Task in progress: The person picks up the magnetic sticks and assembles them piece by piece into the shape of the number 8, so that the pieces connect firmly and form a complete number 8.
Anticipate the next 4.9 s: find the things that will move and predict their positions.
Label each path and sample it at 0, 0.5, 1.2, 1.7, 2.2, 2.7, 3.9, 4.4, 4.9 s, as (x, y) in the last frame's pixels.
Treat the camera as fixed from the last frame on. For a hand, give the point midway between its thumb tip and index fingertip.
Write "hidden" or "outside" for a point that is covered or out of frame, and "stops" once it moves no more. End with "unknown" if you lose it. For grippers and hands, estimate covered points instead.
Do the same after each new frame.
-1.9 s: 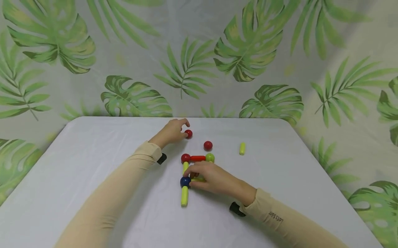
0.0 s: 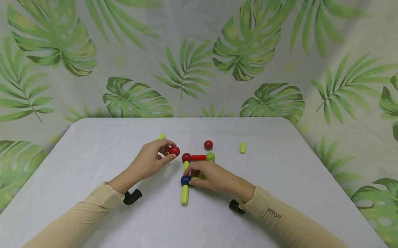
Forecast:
red magnetic ball: (174, 152) (176, 189) (180, 207) (183, 210) stops
left hand: (180, 152) (180, 190) (184, 209) (186, 212) stops
right hand: (190, 180) (189, 180) (190, 180) (190, 179) (190, 180) (190, 180) (170, 139) (163, 139) (164, 142)

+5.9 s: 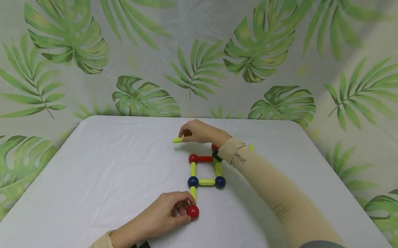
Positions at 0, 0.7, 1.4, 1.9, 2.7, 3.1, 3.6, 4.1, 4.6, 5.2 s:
yellow-green magnetic stick: (180, 139) (201, 160) (213, 192) (211, 207) (208, 211) stops
right hand: (184, 141) (206, 161) (218, 193) (216, 207) (214, 210) (214, 211) (214, 211) (219, 180) (223, 149) (219, 145)

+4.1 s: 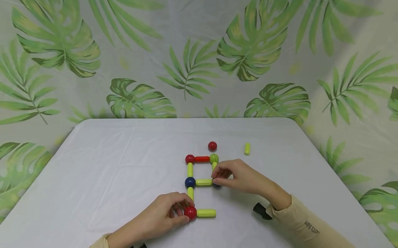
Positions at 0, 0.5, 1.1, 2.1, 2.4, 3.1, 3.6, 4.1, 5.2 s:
red magnetic ball: (212, 146) (212, 146) (212, 146) (215, 146) (221, 146) (228, 176) (224, 203) (222, 210) (221, 211)
left hand: (196, 213) (196, 213) (196, 213) (196, 213) (196, 213) (195, 213) (195, 213) (195, 213) (193, 198)
right hand: (216, 180) (219, 149) (215, 145) (218, 146) (224, 148) (230, 178) (227, 205) (224, 211) (246, 154)

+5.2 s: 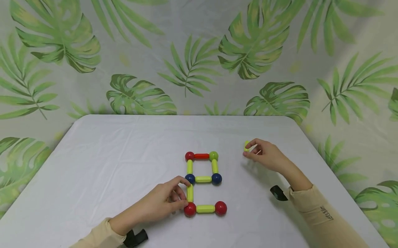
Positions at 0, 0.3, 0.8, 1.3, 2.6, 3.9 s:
yellow-green magnetic stick: (246, 147) (246, 147) (246, 147) (245, 151) (231, 176) hidden
left hand: (193, 195) (193, 186) stops
right hand: (246, 152) (250, 146) (245, 143) (246, 147) (231, 173) unknown

